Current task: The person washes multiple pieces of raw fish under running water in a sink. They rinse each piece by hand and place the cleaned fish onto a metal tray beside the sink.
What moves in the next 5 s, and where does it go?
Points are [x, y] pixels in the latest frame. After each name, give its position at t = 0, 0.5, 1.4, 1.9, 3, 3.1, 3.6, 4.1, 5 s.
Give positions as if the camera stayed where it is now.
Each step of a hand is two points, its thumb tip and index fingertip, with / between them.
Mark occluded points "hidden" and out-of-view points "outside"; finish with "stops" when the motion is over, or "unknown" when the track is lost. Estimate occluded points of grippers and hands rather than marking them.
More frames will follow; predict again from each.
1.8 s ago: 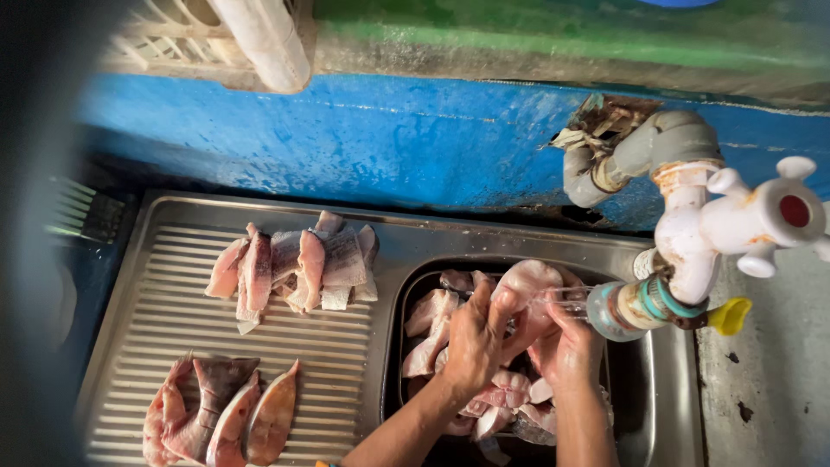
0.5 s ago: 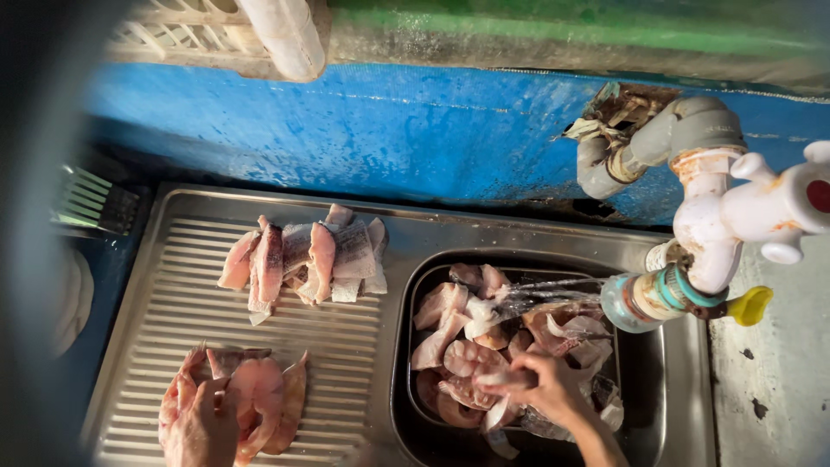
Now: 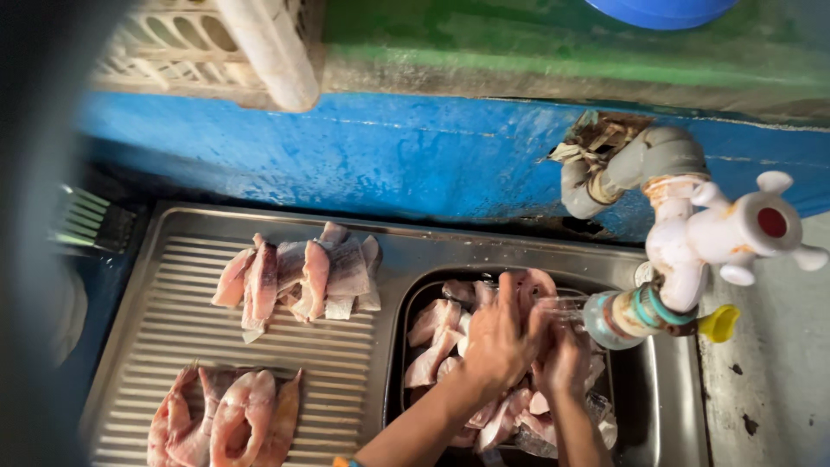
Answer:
pink fish steak: [536, 293] [546, 293] [284, 345] [195, 406] [185, 412] stops
angular fish collar piece: [473, 329] [473, 329] [473, 329] [492, 324] [547, 342] [550, 346] [557, 347] stops
left hand: [543, 301]/[516, 276] [552, 293]/[535, 275] [299, 353]/[286, 306] [211, 399]/[196, 372] [528, 310]/[535, 283] [531, 314]/[535, 290] [525, 299]/[524, 288] [540, 314]/[532, 300] [535, 311]/[528, 303]
right hand: [559, 314]/[548, 302] [546, 310]/[555, 301] [487, 336]/[474, 306] [506, 335]/[505, 307] [568, 334]/[572, 321] [571, 336]/[566, 323] [581, 343]/[578, 330] [582, 343]/[580, 331] [573, 345]/[570, 332]

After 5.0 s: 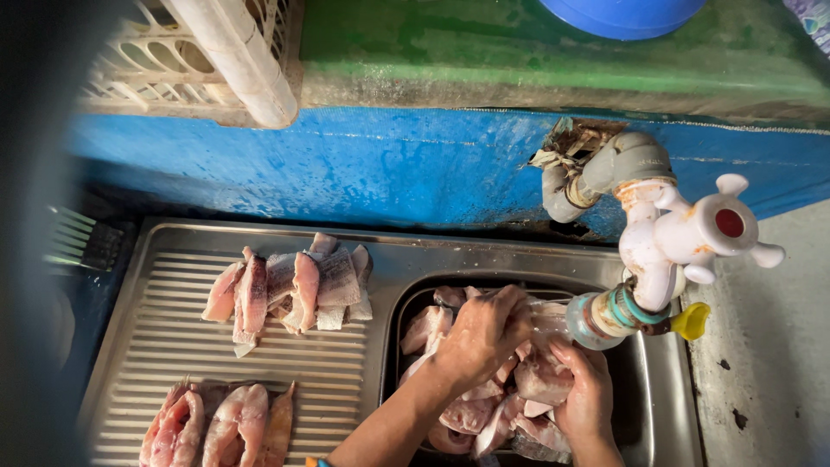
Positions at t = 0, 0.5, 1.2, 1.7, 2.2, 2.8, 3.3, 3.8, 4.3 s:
angular fish collar piece: [543, 357] [548, 357] [541, 350] [535, 335] [533, 331] [541, 328] [566, 334] [542, 326] [548, 329]
left hand: [524, 317]/[517, 309] [526, 316]/[528, 297] [520, 310]/[519, 303] [518, 338]/[526, 338] [513, 332]/[512, 327] [528, 335]/[528, 328] [476, 328]/[475, 332] [539, 329]/[525, 332] [495, 339]/[496, 316]
right hand: [566, 350]/[564, 337] [578, 346]/[576, 332] [567, 342]/[567, 329] [553, 329]/[556, 315] [558, 332]/[567, 316] [562, 332]/[567, 321] [600, 340]/[600, 315] [566, 329]/[578, 315] [583, 324]/[582, 319]

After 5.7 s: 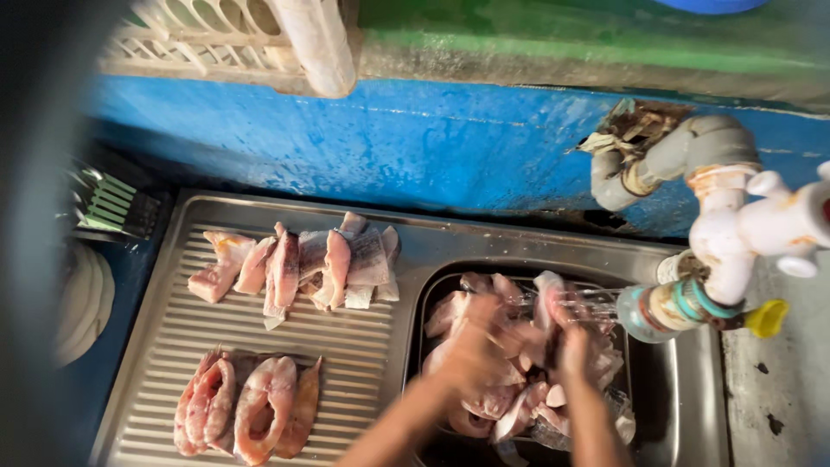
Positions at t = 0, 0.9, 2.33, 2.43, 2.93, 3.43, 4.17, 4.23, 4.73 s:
narrow fish slice: [550, 305] [574, 301] [236, 277] stops
fish head half: hidden hidden [526, 330] [530, 330] [560, 331] [531, 335] [538, 303] [527, 317] [527, 319]
left hand: [483, 306]/[490, 298] [540, 325]/[534, 316] [352, 280]/[353, 266] [451, 308]/[453, 292] [553, 327]/[545, 302] [518, 291]/[525, 316] [499, 272]/[511, 299] [501, 273]/[527, 298] [523, 339]/[523, 275]
right hand: [562, 305]/[564, 300] [556, 310]/[556, 289] [539, 347]/[540, 326] [551, 345]/[554, 333] [607, 337]/[609, 321] [576, 331]/[566, 323] [563, 334]/[561, 315] [537, 343]/[538, 335] [562, 337]/[563, 328]

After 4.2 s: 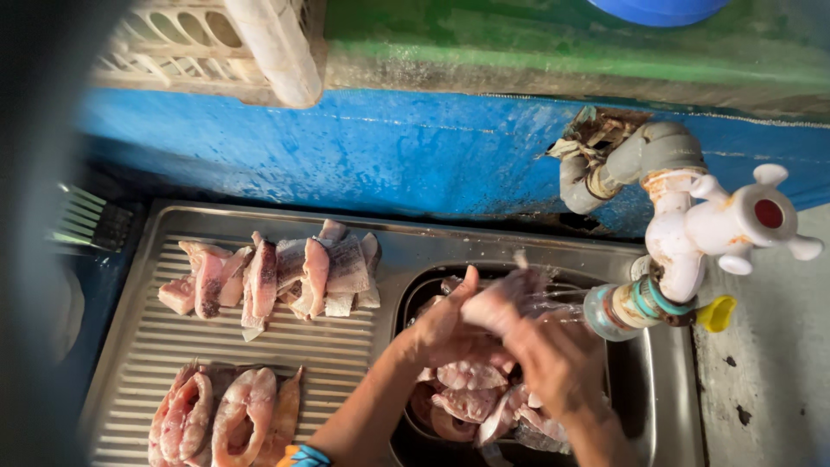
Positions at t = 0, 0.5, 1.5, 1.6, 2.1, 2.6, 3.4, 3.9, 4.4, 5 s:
fish head half: [499, 315] [500, 318] [521, 321] [510, 320] [537, 302] [544, 302] [210, 368] [139, 403] stops
fish head half with orange edge: hidden hidden hidden hidden hidden hidden [545, 343] [545, 345] [529, 303] [510, 347]
left hand: [473, 274]/[500, 298] [495, 337]/[495, 275] [509, 320]/[502, 321] [510, 311]/[504, 312] [514, 318]/[505, 315] [535, 355]/[518, 326] [183, 392]/[189, 353] [111, 423]/[98, 391] [436, 360]/[425, 317] [510, 342]/[513, 310]
right hand: [511, 341]/[512, 333] [536, 335]/[537, 326] [537, 342]/[542, 326] [534, 347]/[550, 321] [545, 338]/[577, 304] [545, 341]/[579, 302] [576, 354]/[574, 319] [560, 334]/[549, 317] [548, 311]/[546, 307] [516, 332]/[512, 285]

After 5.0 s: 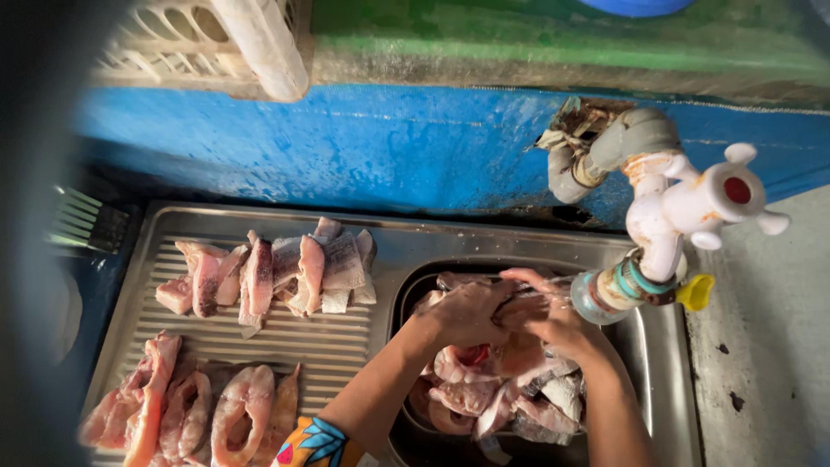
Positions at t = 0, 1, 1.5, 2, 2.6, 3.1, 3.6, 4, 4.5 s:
fish head half with orange edge: [508, 340] [510, 319] [515, 339] [506, 325] [513, 313] [532, 301] [523, 303] [519, 307] [490, 284]
left hand: [508, 335]/[510, 304] [516, 300]/[505, 273] [523, 305]/[516, 284] [514, 285]/[508, 275] [515, 305]/[503, 294] [508, 313]/[504, 310] [495, 320]/[488, 317] [500, 326]/[511, 317] [471, 292]/[476, 271]
right hand: [514, 325]/[510, 280] [533, 322]/[533, 312] [560, 308]/[550, 292] [530, 334]/[539, 304] [533, 327]/[542, 304] [546, 309]/[548, 305] [543, 310]/[549, 291] [536, 324]/[540, 306] [499, 344]/[506, 323]

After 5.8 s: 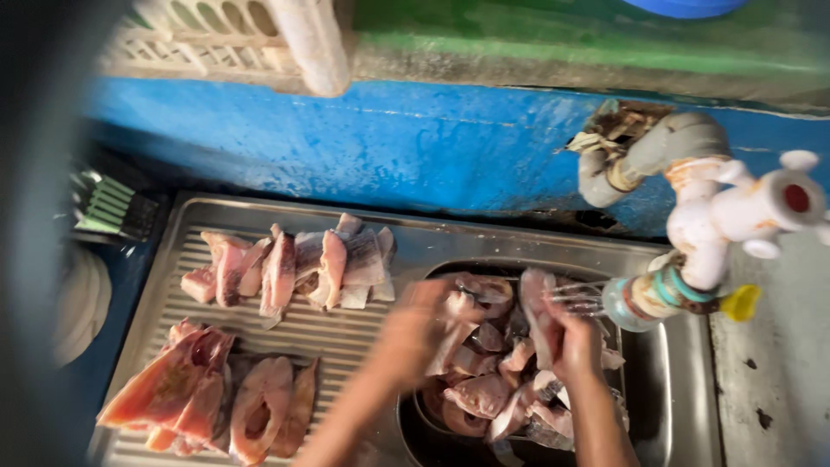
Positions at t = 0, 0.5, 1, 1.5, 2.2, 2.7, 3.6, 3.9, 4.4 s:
pale fish steak: [541, 315] [557, 299] [553, 297] [553, 309] [425, 282] [217, 403] [225, 392] stops
dark-edged fish steak: [482, 293] [482, 293] [482, 293] [482, 293] [482, 293] [486, 292] [562, 324] [569, 313] [354, 429]
left hand: [441, 324]/[434, 281] [550, 263]/[547, 260] [544, 258]/[541, 257] [537, 294]/[553, 278] [407, 285]/[414, 251] [235, 373]/[232, 353] [550, 272]/[552, 281] [574, 297]/[601, 268] [368, 360]/[372, 350]
right hand: [550, 313]/[543, 300] [554, 329]/[555, 313] [566, 325]/[573, 300] [584, 321]/[602, 303] [528, 319]/[524, 303] [494, 316]/[502, 290] [585, 328]/[568, 314] [583, 323]/[569, 305] [451, 380]/[425, 350]

